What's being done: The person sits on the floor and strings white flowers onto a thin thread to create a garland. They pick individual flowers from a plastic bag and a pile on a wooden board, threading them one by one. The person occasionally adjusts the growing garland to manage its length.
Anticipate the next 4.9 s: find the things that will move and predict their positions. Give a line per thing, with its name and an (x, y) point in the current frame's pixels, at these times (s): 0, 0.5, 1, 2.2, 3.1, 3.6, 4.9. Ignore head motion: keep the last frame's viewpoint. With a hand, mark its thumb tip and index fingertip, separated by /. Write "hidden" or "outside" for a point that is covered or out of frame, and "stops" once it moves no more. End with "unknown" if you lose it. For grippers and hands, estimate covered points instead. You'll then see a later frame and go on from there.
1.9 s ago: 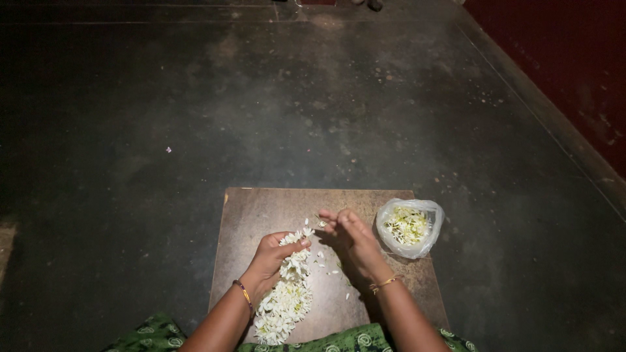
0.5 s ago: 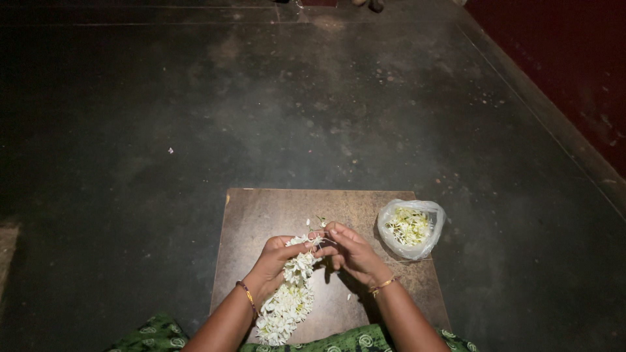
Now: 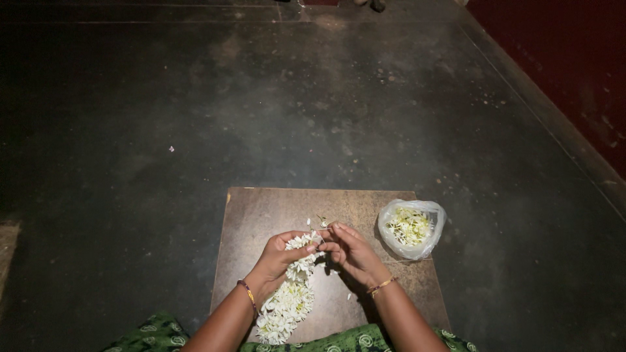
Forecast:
left hand: (313, 248)/(314, 238) (313, 250)/(313, 240) (311, 249)/(311, 238) (308, 265)/(309, 259) (310, 257)/(313, 252) stops
right hand: (337, 226)/(330, 229) (334, 228)/(329, 235) (337, 225)/(332, 231) (351, 223)/(351, 228) (393, 235)/(393, 220) (397, 215)/(399, 210) (344, 234)/(349, 230)

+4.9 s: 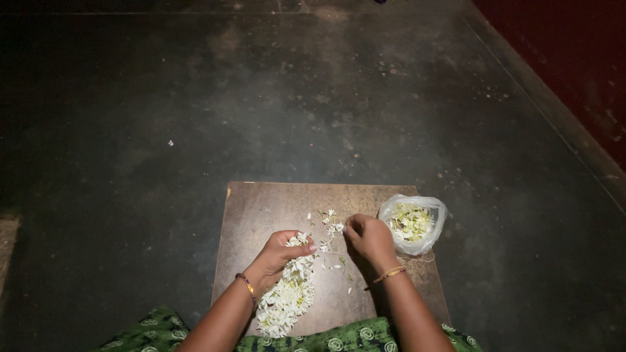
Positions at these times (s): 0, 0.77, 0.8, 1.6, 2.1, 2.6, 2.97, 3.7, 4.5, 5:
small bunch of white flowers: (336, 229) (320, 223) (317, 225) (299, 230) hidden hidden hidden hidden hidden hidden
small bunch of white flowers: hidden hidden hidden hidden (326, 247) (330, 235) (316, 243) (313, 249) hidden hidden
left hand: (315, 249)/(312, 244) (315, 244)/(316, 247) (314, 244)/(316, 246) (308, 236)/(310, 237) stops
right hand: (345, 230)/(350, 226) (327, 231)/(331, 229) (325, 233)/(328, 231) (327, 231)/(321, 224) (333, 248)/(328, 241) (331, 227)/(327, 227) (316, 240)/(317, 236) (324, 229)/(315, 233) (319, 245)/(316, 252) (318, 246)/(315, 253)

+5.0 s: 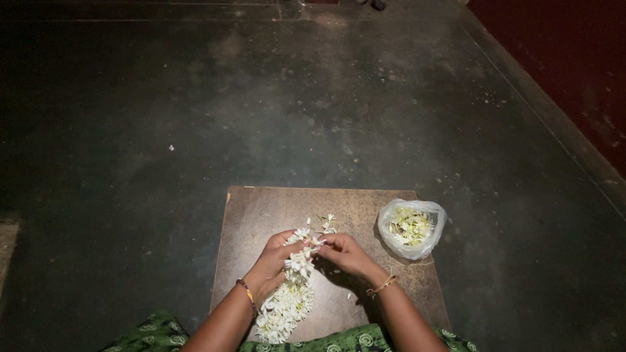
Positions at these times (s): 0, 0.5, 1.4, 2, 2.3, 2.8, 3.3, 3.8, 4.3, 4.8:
left hand: (309, 241)/(313, 239) (313, 251)/(314, 250) (310, 244)/(308, 240) (309, 250)/(312, 243) (311, 252)/(313, 248) (308, 249)/(311, 245) (311, 255)/(312, 249) (311, 248)/(312, 249) stops
right hand: (317, 249)/(314, 257) (318, 242)/(316, 248) (353, 214)/(349, 224) (339, 219)/(339, 233) (347, 221)/(343, 228) (330, 232)/(332, 246) (346, 222)/(340, 227) (334, 230)/(326, 234) (336, 226)/(330, 231) (337, 226)/(332, 228)

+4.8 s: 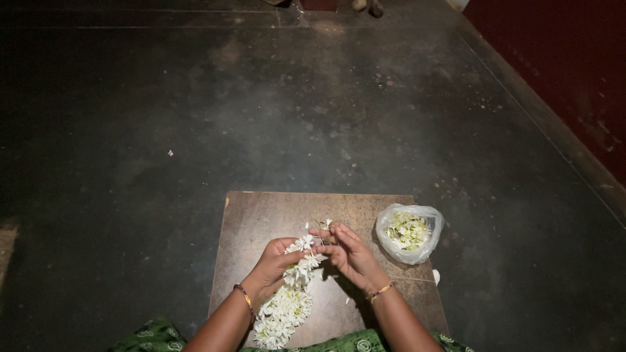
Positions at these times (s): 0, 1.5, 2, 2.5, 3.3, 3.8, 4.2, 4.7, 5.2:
small bunch of white flowers: hidden (326, 237) (326, 237) (327, 237) (316, 230) (305, 239) hidden hidden hidden
left hand: (310, 251)/(314, 247) (309, 278)/(308, 260) (314, 262)/(314, 256) (312, 258)/(313, 255) (310, 249)/(311, 250) (311, 250)/(311, 252) (307, 247)/(309, 246) (309, 249)/(309, 250) (306, 244)/(308, 243)
right hand: (337, 228)/(331, 230) (349, 237)/(332, 226) (345, 239)/(348, 235) (340, 241)/(339, 237) (326, 240)/(325, 237) (314, 249)/(314, 244) (318, 240)/(313, 241) (324, 244)/(324, 253) (313, 260)/(311, 265)

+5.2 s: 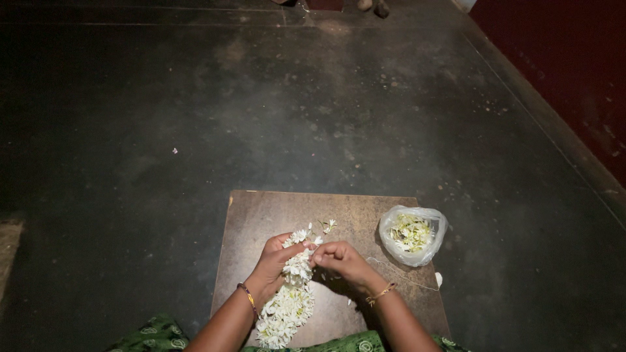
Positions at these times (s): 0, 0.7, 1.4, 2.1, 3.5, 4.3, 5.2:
left hand: (308, 243)/(310, 242) (314, 253)/(320, 250) (310, 249)/(308, 244) (310, 257)/(313, 250) (311, 253)/(314, 244) (309, 261)/(312, 256) (314, 265)/(316, 257)
right hand: (315, 259)/(312, 264) (318, 247)/(318, 251) (353, 217)/(346, 222) (341, 224)/(336, 233) (335, 230)/(329, 233) (367, 222)/(365, 222) (334, 241)/(332, 233)

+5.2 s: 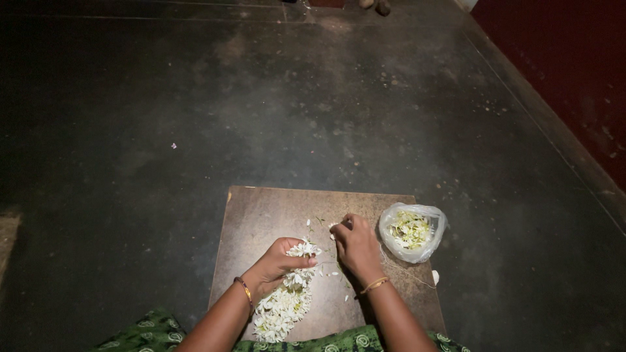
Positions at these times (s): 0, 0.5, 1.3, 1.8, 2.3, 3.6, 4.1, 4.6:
small bunch of white flowers: (333, 231) (327, 233) (312, 242) (307, 239) (305, 236) (316, 249) hidden hidden
left hand: (315, 262)/(316, 255) (309, 246)/(306, 244) (308, 243)/(308, 244) (304, 241)/(306, 240) (305, 241)/(304, 241) (308, 243)/(311, 243) stops
right hand: (335, 239)/(333, 231) (332, 232)/(336, 231) (314, 244)/(313, 240) (314, 242)/(312, 238) (314, 239)/(310, 238) (315, 249)/(314, 254) (326, 235)/(325, 243) (342, 216)/(342, 230)

